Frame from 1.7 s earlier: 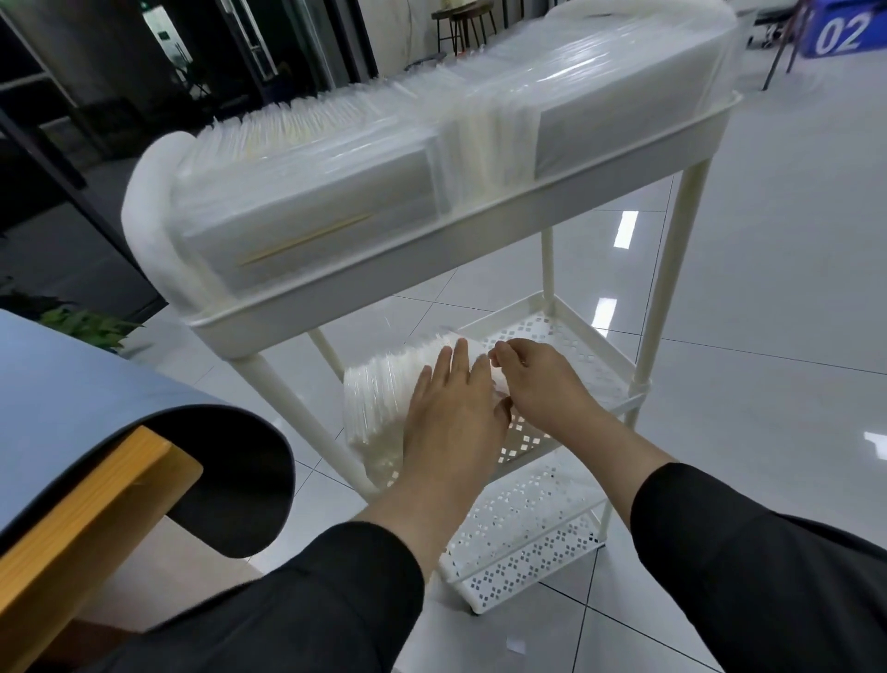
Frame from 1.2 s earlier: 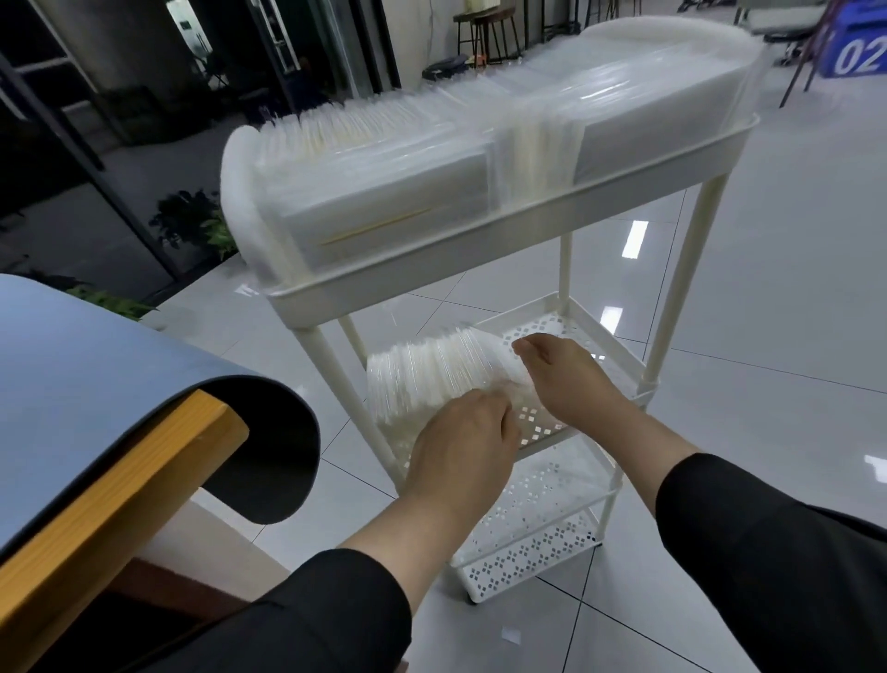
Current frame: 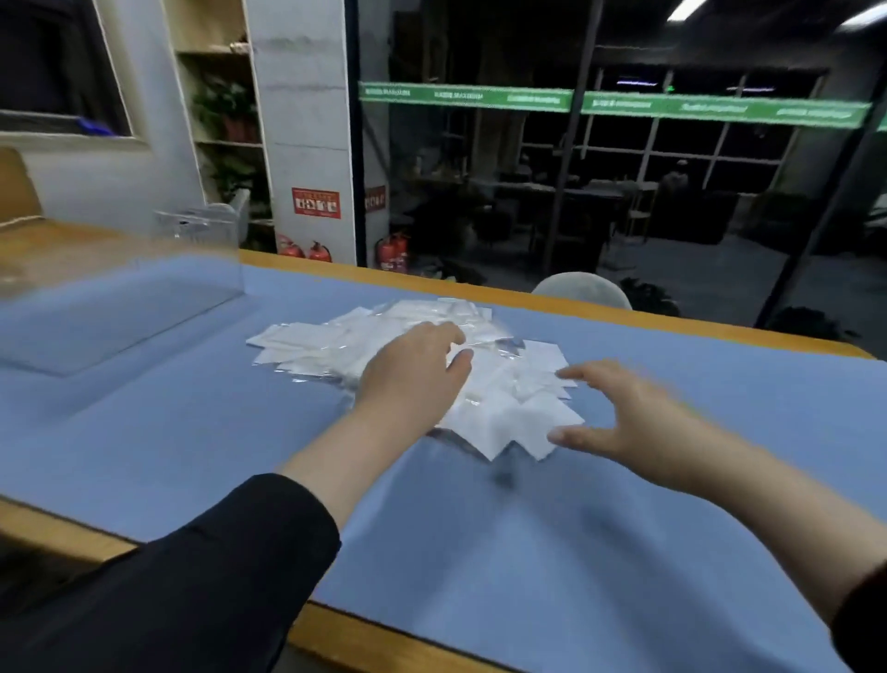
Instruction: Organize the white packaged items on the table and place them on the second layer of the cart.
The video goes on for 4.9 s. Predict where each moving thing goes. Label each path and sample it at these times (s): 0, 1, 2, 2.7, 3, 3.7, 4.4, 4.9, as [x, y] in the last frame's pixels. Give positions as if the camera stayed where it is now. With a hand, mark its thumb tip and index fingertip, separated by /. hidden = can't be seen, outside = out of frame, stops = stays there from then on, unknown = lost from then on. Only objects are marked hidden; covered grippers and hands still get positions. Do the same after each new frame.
stack of white plastic-wrapped packets: [478, 368] [429, 349] [663, 327] [711, 418] [721, 434] [716, 437] [712, 444] [705, 442]
left hand: [463, 346]/[461, 339] [380, 330]/[392, 314] [567, 238]/[585, 246] [694, 373]/[680, 375] [700, 342]/[684, 362] [694, 355]/[668, 394] [668, 386]/[674, 396] [668, 378]/[672, 395]
right hand: [549, 430]/[552, 372] [448, 348]/[395, 319] [703, 352]/[697, 349] [711, 447]/[744, 421] [746, 483]/[729, 420] [720, 456]/[734, 409] [715, 466]/[710, 407] [706, 473]/[704, 402]

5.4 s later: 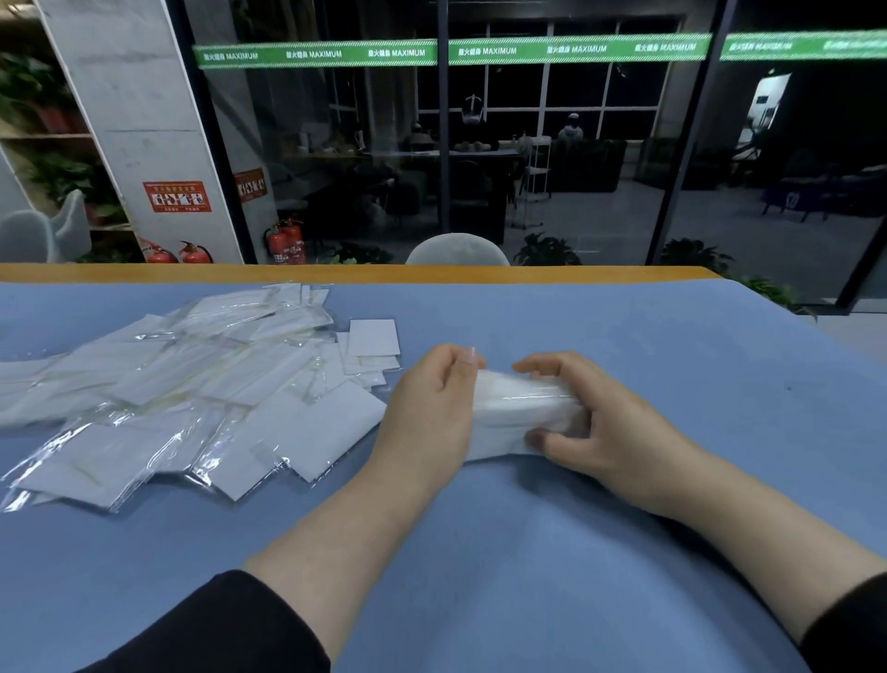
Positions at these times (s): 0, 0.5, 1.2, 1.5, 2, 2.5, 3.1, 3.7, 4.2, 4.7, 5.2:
stack of white plastic-wrapped packets: [516, 412] [574, 389] hidden hidden hidden outside outside hidden hidden hidden hidden
left hand: [461, 340]/[483, 363] [551, 424]/[524, 335] unknown
right hand: [532, 434]/[520, 374] [614, 422]/[608, 353] unknown

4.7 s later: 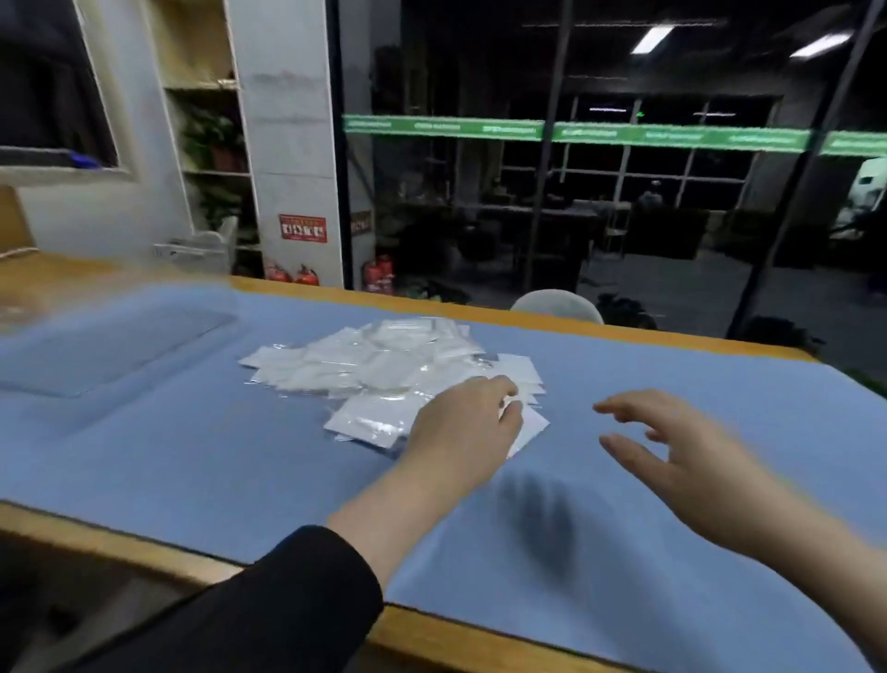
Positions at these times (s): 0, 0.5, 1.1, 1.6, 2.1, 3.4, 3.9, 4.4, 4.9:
stack of white plastic-wrapped packets: hidden [453, 379] [433, 373] [557, 323] [619, 386] [566, 384] [585, 411] [430, 301] [373, 358]
left hand: [512, 400]/[514, 393] [411, 365]/[414, 354] [396, 330]/[403, 346] [442, 274]/[453, 278] [571, 386]/[559, 394] [595, 366]/[567, 358] [555, 348]/[574, 377] [433, 297]/[433, 304] [369, 368]/[366, 370]
right hand: [603, 436]/[588, 412] [469, 403]/[446, 351] [424, 367]/[413, 361] [563, 301]/[579, 323] [635, 386]/[648, 405] [568, 410]/[568, 391] [587, 434]/[587, 416] [513, 355]/[519, 355] [418, 376]/[446, 361]

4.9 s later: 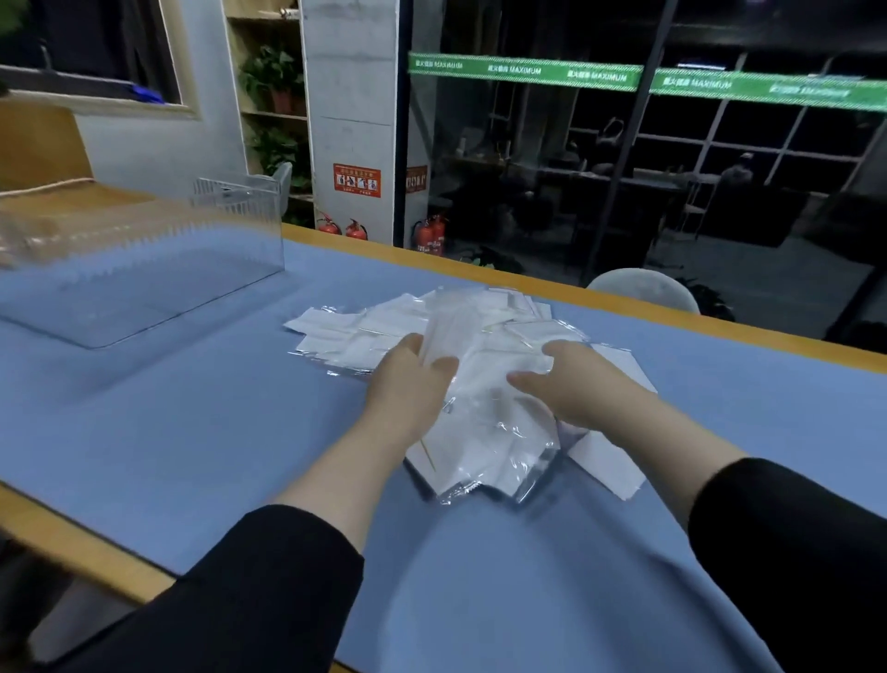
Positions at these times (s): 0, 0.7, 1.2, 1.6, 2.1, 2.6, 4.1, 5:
stack of white plastic-wrapped packets: [455, 340] [387, 291] [519, 294] [842, 411] [845, 466] [758, 384] [880, 508] outside
handful of white plastic-wrapped packets: [520, 368] [514, 345] [742, 328] hidden hidden hidden hidden hidden
left hand: [449, 354]/[443, 355] [400, 317]/[404, 310] [541, 304]/[539, 294] outside/[864, 387] [874, 497]/[853, 458] [794, 421]/[773, 385] [849, 365]/[836, 404] [855, 440]/[848, 448]
right hand: [510, 370]/[541, 352] [520, 328]/[540, 294] [741, 308]/[746, 261] outside/[883, 352] outside outside [881, 534]/[882, 466] outside

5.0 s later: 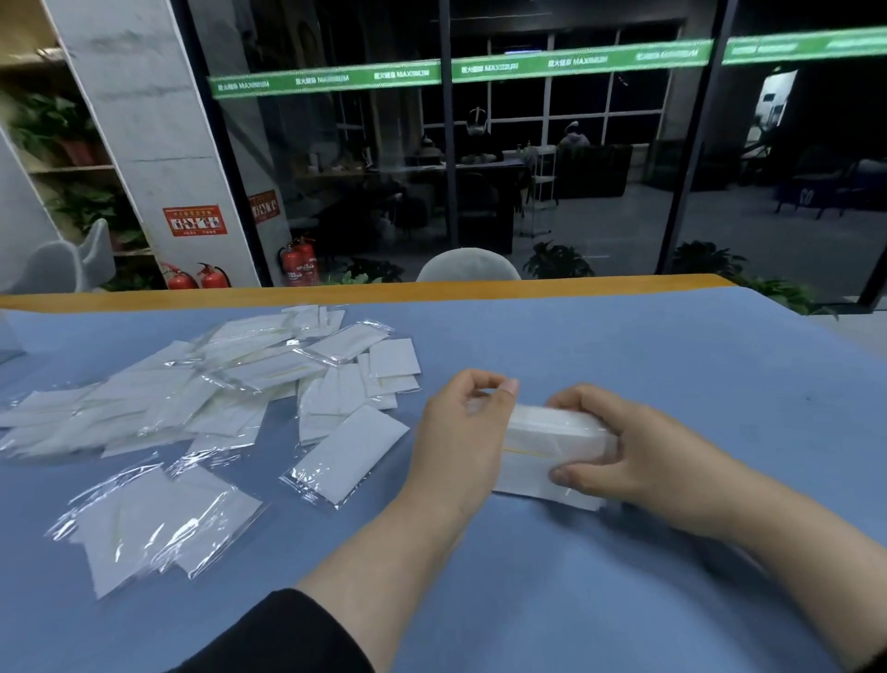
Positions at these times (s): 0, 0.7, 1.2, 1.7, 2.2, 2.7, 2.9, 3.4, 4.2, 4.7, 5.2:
stack of white plastic-wrapped packets: [547, 451] [181, 366] outside outside [141, 515] [142, 481] [121, 477] [116, 475] [124, 375] [151, 354] [168, 359]
small bunch of white packets: [159, 520] [159, 520] [145, 526] [136, 421] hidden hidden hidden hidden hidden hidden hidden
single white wrapped packet: [346, 454] [346, 454] hidden hidden hidden [333, 459] [336, 454] [258, 456] hidden hidden hidden
loose bunch of white packets: hidden hidden hidden hidden hidden [320, 396] [320, 396] [331, 395] [346, 393] [337, 390] [332, 375]
left hand: [510, 376]/[511, 384] [196, 344]/[189, 335] outside outside [137, 458]/[138, 456] [166, 477]/[139, 446] [149, 473]/[124, 443] [139, 465]/[98, 430] [155, 358]/[105, 384] [172, 340]/[134, 370] [196, 353]/[169, 344]
right hand: [553, 474]/[547, 421] [267, 370]/[304, 352] [92, 548]/[179, 505] [122, 453]/[134, 411] [145, 470]/[180, 479] [340, 459]/[377, 412] [347, 447]/[399, 429] [285, 416]/[290, 394] [335, 415]/[393, 357] [289, 435]/[353, 359] [332, 389]/[352, 361]

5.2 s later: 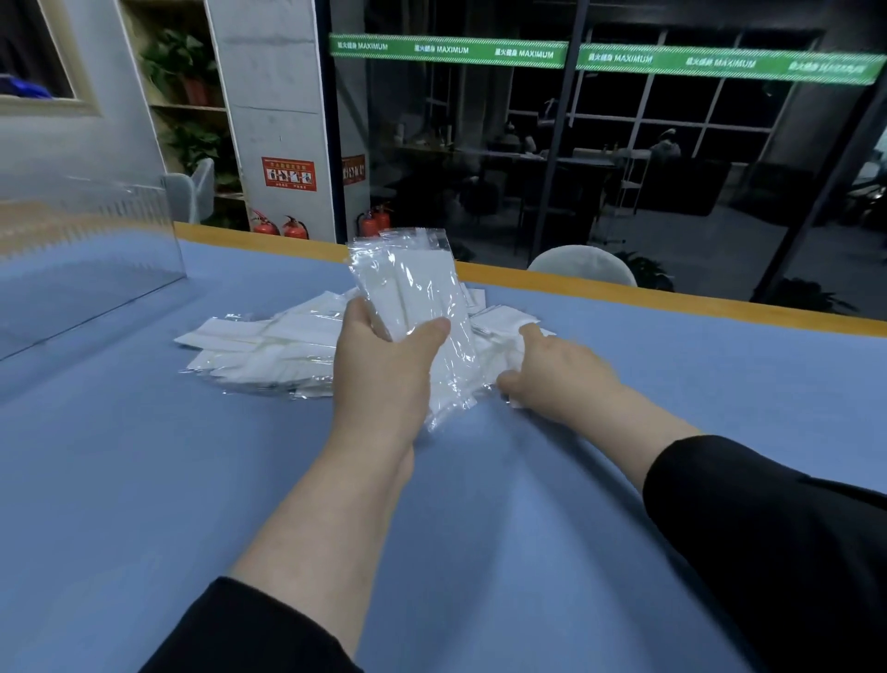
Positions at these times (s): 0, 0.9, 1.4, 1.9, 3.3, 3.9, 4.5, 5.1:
stack of white plastic-wrapped packets: [420, 316] [653, 373] [716, 432] [668, 406] [763, 447] [775, 456] [754, 463] [742, 456]
loose bunch of white packets: [502, 358] [758, 375] hidden hidden hidden hidden hidden hidden
left hand: [448, 316]/[423, 302] [661, 324]/[624, 354] [699, 368]/[650, 350] [678, 350]/[601, 335] [698, 307]/[688, 333] [749, 381]/[742, 418] [753, 414]/[742, 391] [697, 368]/[697, 378]
right hand: [510, 373]/[528, 348] [767, 377]/[739, 339] [784, 397]/[730, 384] [844, 372]/[859, 400] [761, 470]/[770, 403] [763, 475]/[799, 368] [772, 491]/[749, 400] [732, 486]/[736, 399]

